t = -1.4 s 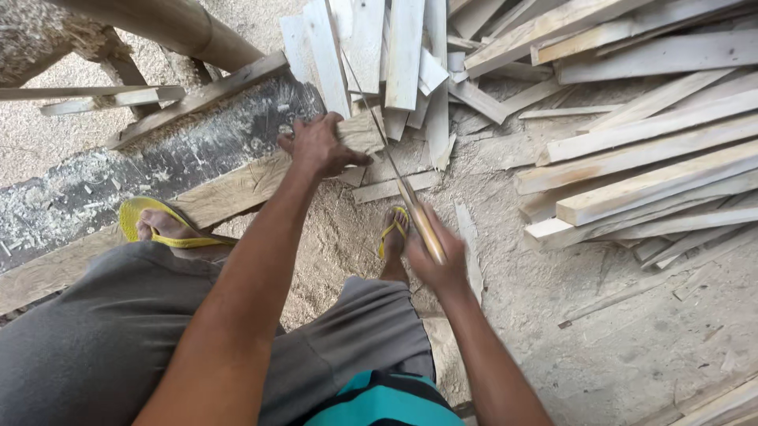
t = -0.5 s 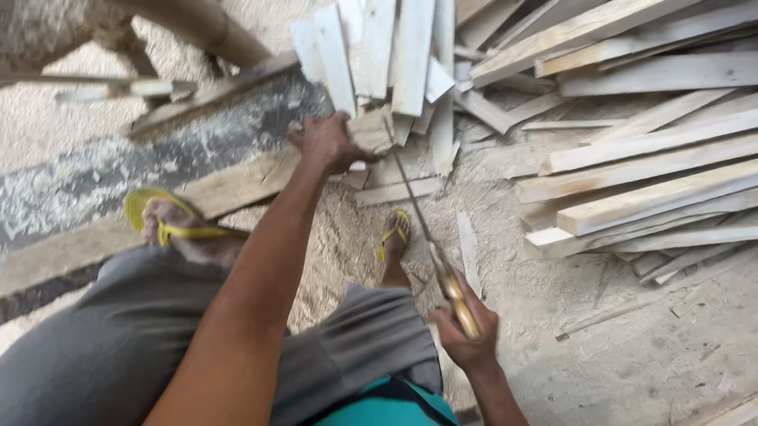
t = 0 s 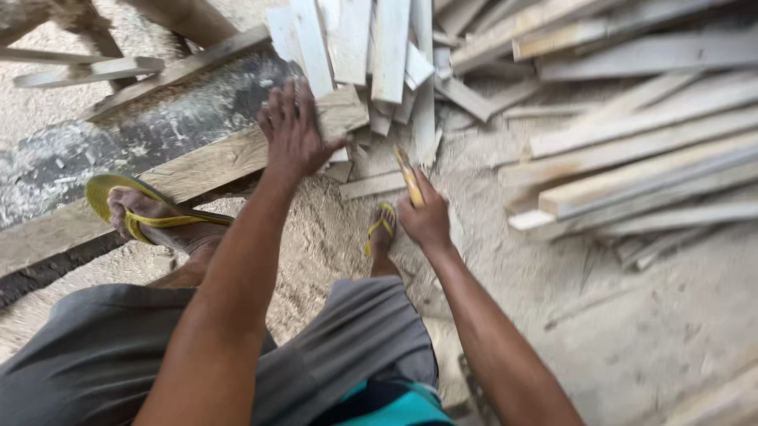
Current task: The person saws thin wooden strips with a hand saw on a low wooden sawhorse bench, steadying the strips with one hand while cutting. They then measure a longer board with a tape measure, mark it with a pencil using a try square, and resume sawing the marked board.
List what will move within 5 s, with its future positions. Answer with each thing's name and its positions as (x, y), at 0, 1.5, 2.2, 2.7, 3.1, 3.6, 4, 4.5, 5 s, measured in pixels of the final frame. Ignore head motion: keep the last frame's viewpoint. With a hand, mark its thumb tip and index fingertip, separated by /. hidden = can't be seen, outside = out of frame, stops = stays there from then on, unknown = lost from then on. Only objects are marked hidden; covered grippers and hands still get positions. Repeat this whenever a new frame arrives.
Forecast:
hand saw with wooden handle: (402, 163) outside (13, 63) stops
long wooden board: (189, 173) outside outside (57, 292) (97, 334) outside outside (34, 309) (66, 236)
left hand: (361, 141)/(306, 77) (14, 205)/(11, 207) outside outside/(30, 284) (71, 329)/(83, 316) (16, 323)/(19, 293) outside (59, 359)/(22, 313) (119, 269)/(67, 232)
right hand: (405, 192)/(416, 162) (76, 182)/(15, 148) (49, 252)/(19, 215) (173, 284)/(152, 253) (181, 337)/(148, 305) (102, 329)/(35, 303) (74, 335)/(4, 314) (140, 343)/(119, 300) (160, 308)/(127, 257)

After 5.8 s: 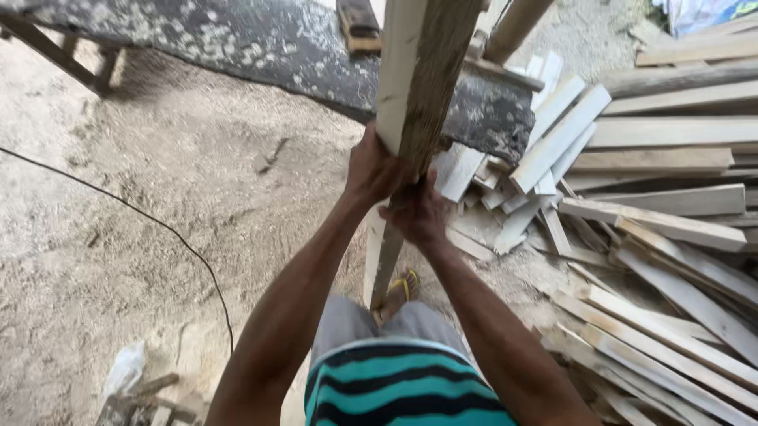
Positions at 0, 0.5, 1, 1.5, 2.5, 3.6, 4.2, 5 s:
long wooden board: (405, 136) (402, 157) (433, 202) (499, 240) (516, 226) (383, 133) (382, 118) outside
left hand: (419, 150)/(386, 122) (409, 202)/(386, 166) (430, 261)/(414, 221) (470, 302)/(468, 239) (427, 262)/(437, 214) (318, 124)/(336, 106) (360, 84)/(353, 73) outside
right hand: (381, 213)/(424, 166) (379, 233)/(418, 197) (398, 283)/(432, 254) (443, 298)/(462, 270) (752, 224)/(740, 190) (493, 134)/(488, 155) (456, 110)/(455, 130) outside

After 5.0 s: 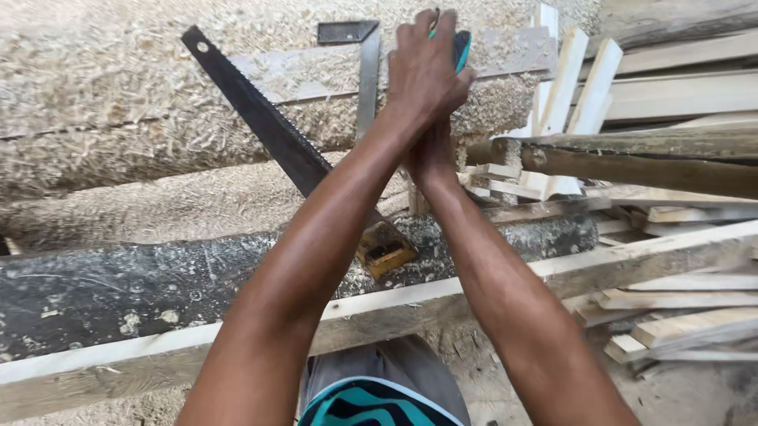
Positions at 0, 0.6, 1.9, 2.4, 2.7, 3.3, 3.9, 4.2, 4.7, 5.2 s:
black and teal tape measure: (454, 50) (404, 206) (298, 352) (144, 312) (156, 303) (156, 306) (364, 304) (461, 303) (570, 287) (600, 275)
orange pencil: (428, 147) (460, 192) (113, 313) (227, 276) (251, 275) (239, 291) (281, 294) (495, 295) (677, 308) (634, 242)
left hand: (475, 67)/(450, 11) (416, 204)/(414, 200) (253, 363)/(272, 350) (71, 343)/(102, 326) (89, 331)/(120, 314) (91, 337)/(124, 317) (324, 304)/(342, 284) (452, 305)/(490, 287) (559, 281)/(600, 284) (614, 258)/(635, 253)
right hand: (379, 103)/(414, 70) (459, 225)/(452, 211) (100, 385)/(120, 363) (208, 332)/(225, 307) (225, 323)/(244, 300) (212, 341)/(234, 320) (284, 341)/(298, 326) (508, 351)/(481, 321) (653, 320)/(642, 314) (622, 268)/(616, 262)

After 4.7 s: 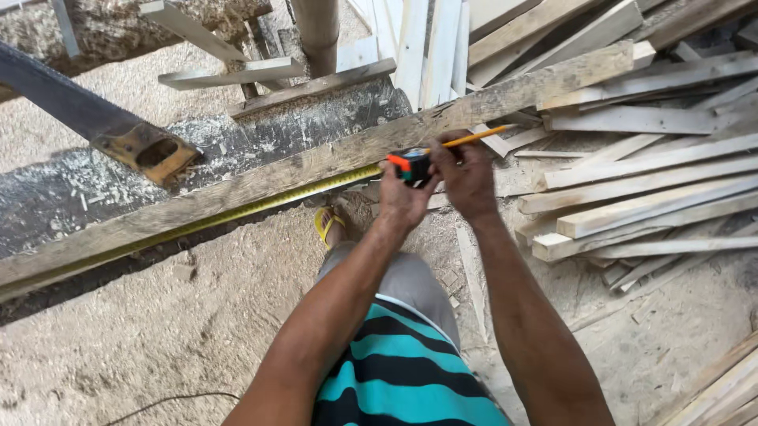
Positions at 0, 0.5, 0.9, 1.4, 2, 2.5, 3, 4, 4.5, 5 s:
black and teal tape measure: (411, 167) (441, 148) (464, 134) (465, 135) (463, 135) (416, 165) (279, 212) outside outside outside
orange pencil: (476, 136) (444, 93) (391, 113) (394, 116) (390, 114) (400, 89) (319, 95) (248, 129) (226, 119) (263, 114)
metal try square: (64, 26) (64, 26) (64, 26) (64, 26) (64, 26) (64, 26) (64, 26) (64, 26) outside (207, 97)
left hand: (378, 153)/(419, 146) (431, 119)/(456, 110) (432, 123)/(462, 115) (433, 125)/(460, 120) (433, 122)/(459, 119) (381, 155)/(408, 148) (238, 211)/(254, 204) outside (111, 9)/(65, 3) (235, 149)/(224, 146)
right hand: (434, 146)/(432, 147) (421, 117)/(422, 116) (381, 137)/(383, 134) (384, 142)/(386, 138) (381, 139)/(382, 135) (380, 115)/(383, 114) (301, 125)/(312, 127) (245, 139)/(241, 138) (224, 129)/(222, 130) (244, 131)/(246, 131)

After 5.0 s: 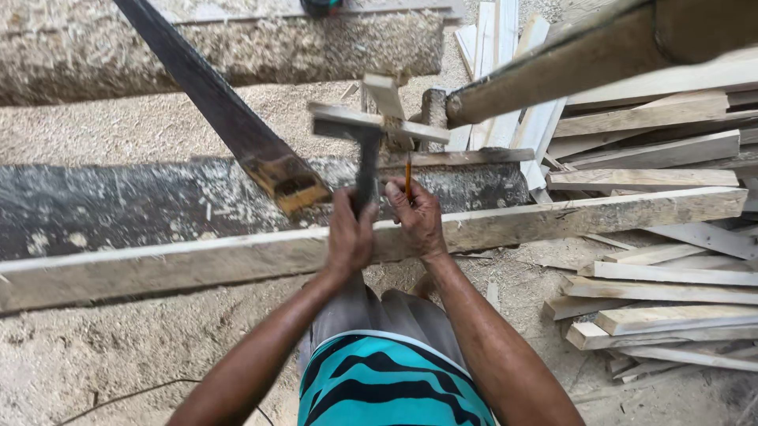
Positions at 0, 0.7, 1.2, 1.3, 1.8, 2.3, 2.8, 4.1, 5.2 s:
orange pencil: (409, 178) (509, 246) (503, 266) (510, 265) (524, 256) (496, 258) (506, 257) (499, 251) (540, 257)
metal try square: (367, 151) (503, 261) (487, 239) (483, 237) (481, 239) (478, 238) (486, 238) (487, 225) (498, 244)
left hand: (373, 204)/(360, 195) (503, 232)/(502, 217) (482, 202)/(476, 187) (479, 205)/(470, 194) (475, 207)/(463, 196) (476, 211)/(465, 196) (488, 225)/(478, 193) (478, 201)/(462, 193) (492, 226)/(479, 201)
right hand: (389, 191)/(384, 186) (498, 257)/(490, 253) (494, 273)/(488, 269) (500, 273)/(494, 271) (511, 260)/(504, 258) (482, 268)/(477, 263) (490, 265)/(483, 264) (484, 256)/(485, 256) (532, 250)/(525, 240)

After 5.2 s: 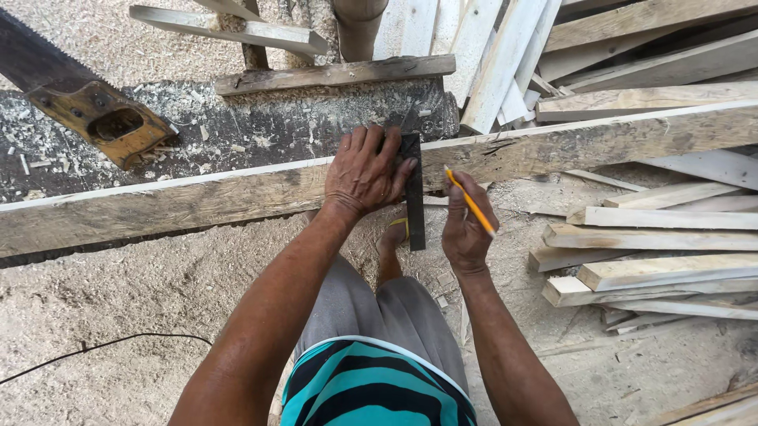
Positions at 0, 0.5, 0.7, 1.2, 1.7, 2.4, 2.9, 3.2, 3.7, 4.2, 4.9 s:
hand saw with wooden handle: (62, 80) (62, 80) (62, 80) (62, 80) (62, 80) (62, 80) (62, 80) (62, 80) (62, 80) (62, 80) (43, 13)
orange pencil: (470, 202) (440, 213) (438, 215) (435, 193) (443, 254) (404, 210) (241, 132) (164, 10) outside hidden hidden
metal try square: (415, 187) (410, 186) (410, 185) (410, 186) (408, 186) (409, 166) (221, 90) outside outside outside outside
left hand: (411, 163)/(393, 131) (409, 162)/(388, 131) (409, 162)/(389, 133) (408, 157)/(388, 135) (408, 156)/(387, 133) (390, 141)/(376, 116) (175, 134)/(101, 101) (183, 138)/(129, 105) (178, 141)/(122, 110) (189, 146)/(144, 118) (170, 151)/(151, 133)
right hand: (458, 194)/(454, 180) (428, 200)/(428, 181) (427, 201)/(427, 182) (425, 182)/(426, 157) (428, 242)/(426, 224) (398, 215)/(413, 201) (241, 146)/(243, 120) (163, 28)/(175, 9) outside unknown

